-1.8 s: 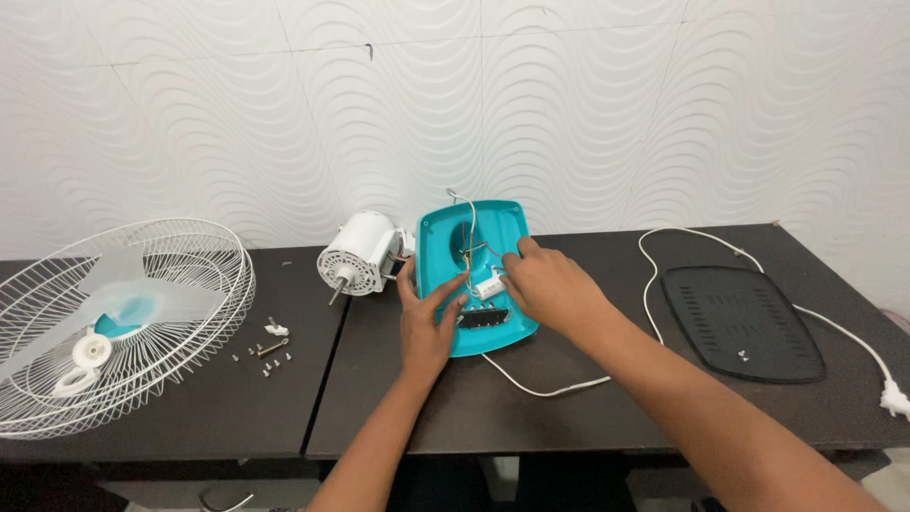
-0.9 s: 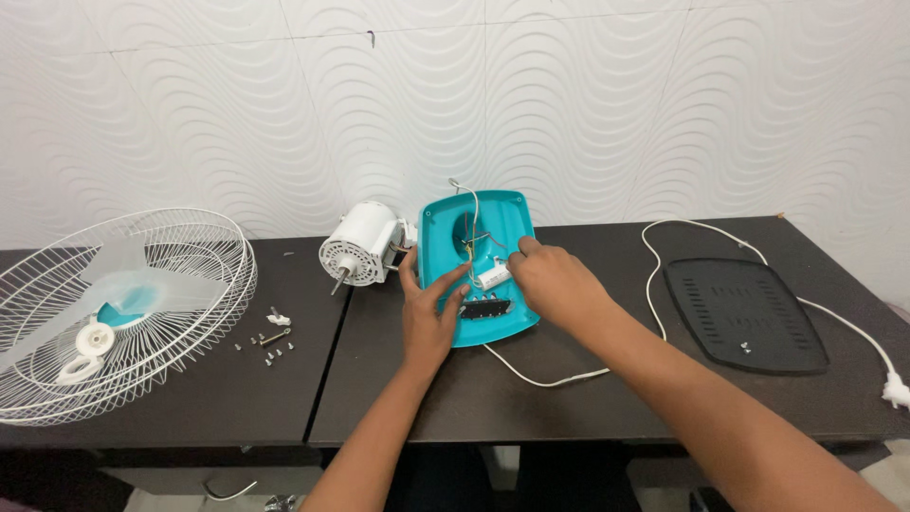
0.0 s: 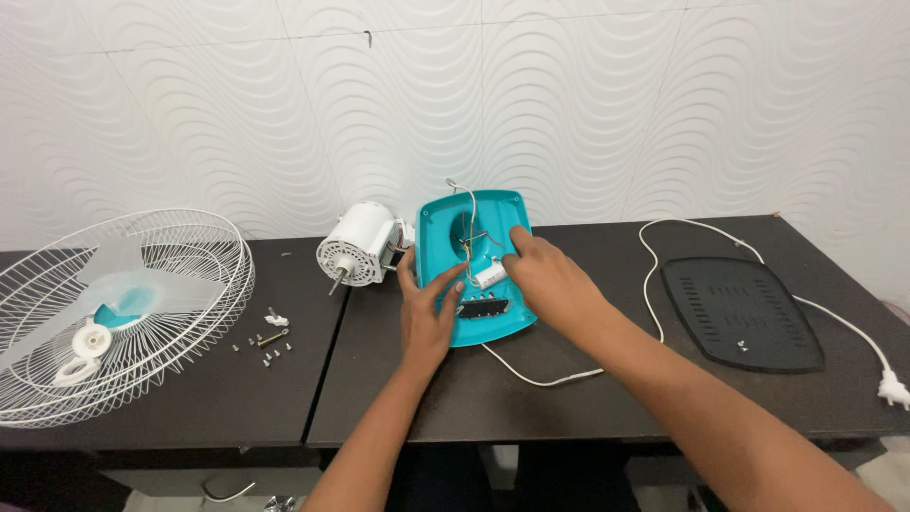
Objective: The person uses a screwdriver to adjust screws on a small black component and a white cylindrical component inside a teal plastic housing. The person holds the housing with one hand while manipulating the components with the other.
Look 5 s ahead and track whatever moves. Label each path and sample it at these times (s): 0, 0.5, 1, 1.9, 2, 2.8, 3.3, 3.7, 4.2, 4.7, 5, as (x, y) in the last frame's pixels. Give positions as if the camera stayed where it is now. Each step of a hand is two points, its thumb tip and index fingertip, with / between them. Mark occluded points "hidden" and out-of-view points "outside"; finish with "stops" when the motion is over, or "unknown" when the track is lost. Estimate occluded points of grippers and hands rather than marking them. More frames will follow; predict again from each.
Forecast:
green-handled screwdriver: (499, 260) (501, 262) (499, 260) (501, 261) (503, 264) (518, 268) (509, 264) (507, 267) (517, 275) (649, 295) (819, 329)
right hand: (529, 276)/(521, 270) (517, 271)/(523, 272) (521, 275)/(510, 261) (508, 280)/(525, 274) (509, 273)/(524, 278) (531, 276)/(529, 273) (491, 268)/(505, 259) (495, 267)/(504, 265) (505, 283)/(516, 276) (615, 296)/(617, 293) (758, 323)/(767, 320)

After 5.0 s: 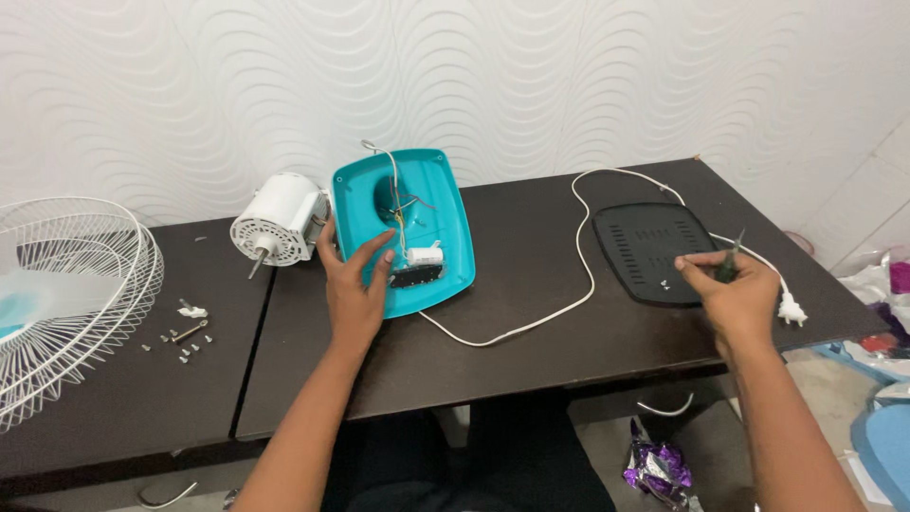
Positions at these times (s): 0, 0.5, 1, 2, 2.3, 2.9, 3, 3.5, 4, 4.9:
teal plastic fan base housing: (402, 230) (401, 227) (412, 233) (417, 238) (420, 237) (419, 234) (419, 234) (422, 236) stops
green-handled screwdriver: (729, 263) (708, 280) (715, 272) (461, 254) (485, 228) (460, 273) (447, 309) (440, 310) (446, 308) (454, 302)
left hand: (392, 253)/(391, 235) (392, 249)/(391, 233) (398, 256)/(400, 239) (362, 246)/(353, 228) (363, 246)/(355, 228) (366, 246)/(356, 226) (365, 246)/(356, 227) (366, 245)/(355, 224) (362, 244)/(352, 223) (389, 284)/(384, 254)
right hand: (679, 263)/(686, 260) (684, 286)/(684, 275) (686, 275)/(688, 256) (435, 281)/(450, 258) (443, 260)/(450, 247) (427, 277)/(449, 266) (424, 307)/(438, 282) (434, 296)/(431, 274) stops

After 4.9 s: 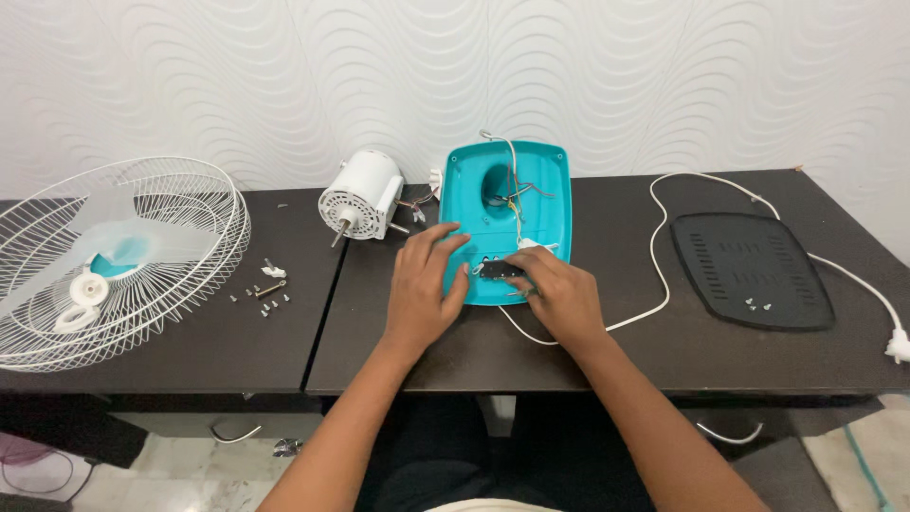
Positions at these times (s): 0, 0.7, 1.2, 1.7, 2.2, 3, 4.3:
green-handled screwdriver: (525, 293) (605, 289) (623, 295) (629, 297) (523, 301) (515, 298) (516, 293)
left hand: (464, 267)/(464, 237) (399, 254)/(404, 224) (378, 252)/(378, 231) (426, 261)/(413, 229) (459, 237)/(465, 227) (464, 246)/(473, 242) (479, 270)/(472, 240)
right hand: (509, 281)/(511, 260) (607, 243)/(570, 236) (642, 253)/(598, 238) (613, 259)/(594, 250) (503, 298)/(508, 257) (507, 287)/(510, 264) (508, 278)/(507, 252)

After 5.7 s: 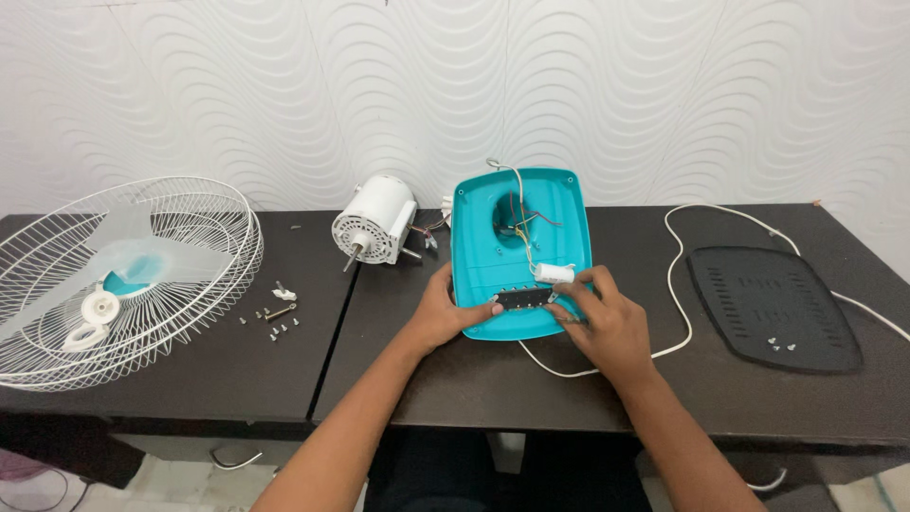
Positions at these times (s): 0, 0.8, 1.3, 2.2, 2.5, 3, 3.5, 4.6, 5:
green-handled screwdriver: (569, 320) (540, 332) (542, 326) (834, 338) (820, 335) (831, 322) (572, 312) (549, 312) (550, 314)
small silver screw: (791, 346) (791, 346) (791, 346) (787, 345) hidden hidden hidden (503, 307) (501, 304)
right hand: (546, 309)/(560, 287) (527, 316)/(531, 296) (528, 316)/(531, 294) (793, 355)/(806, 343) (789, 350)/(795, 339) (789, 322)/(801, 320) (532, 318)/(537, 313) (509, 312)/(511, 305) (508, 313)/(512, 300)

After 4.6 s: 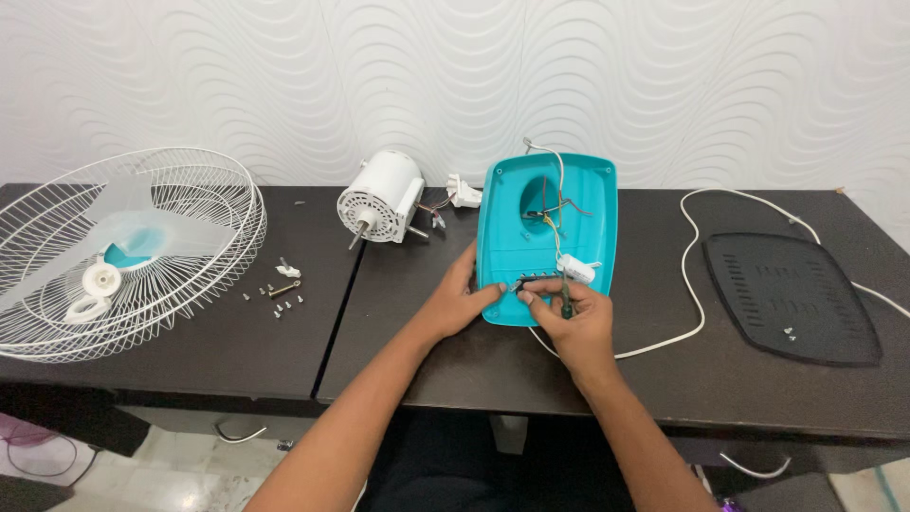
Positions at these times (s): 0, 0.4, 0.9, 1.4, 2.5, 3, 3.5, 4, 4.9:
green-handled screwdriver: (566, 299) (567, 300) (564, 302) (557, 303) (559, 304) (561, 306) (555, 316) stops

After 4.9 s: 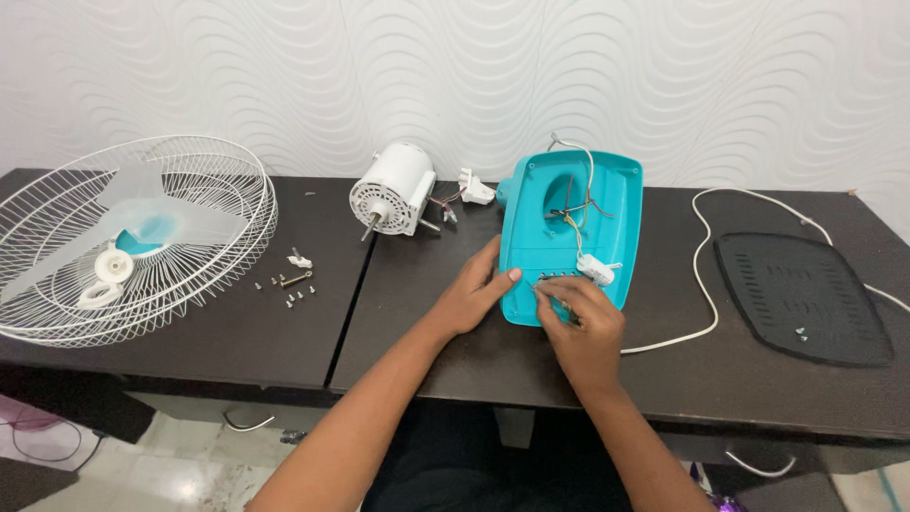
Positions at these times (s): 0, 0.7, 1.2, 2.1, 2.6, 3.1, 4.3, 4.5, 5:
green-handled screwdriver: (572, 313) (571, 308) (568, 304) (568, 323) (599, 313) (595, 322) (603, 325) (601, 329) (593, 325)
left hand: (518, 272)/(522, 237) (523, 282)/(525, 237) (526, 282)/(525, 242) (526, 278)/(522, 239) (528, 278)/(523, 238) (530, 290)/(536, 245) (539, 301)/(543, 257) stops
right hand: (539, 295)/(541, 286) (535, 295)/(542, 280) (533, 299)/(544, 275) (580, 330)/(567, 304) (581, 313)/(576, 303) (559, 320)/(560, 309) (568, 311)/(570, 301) stops

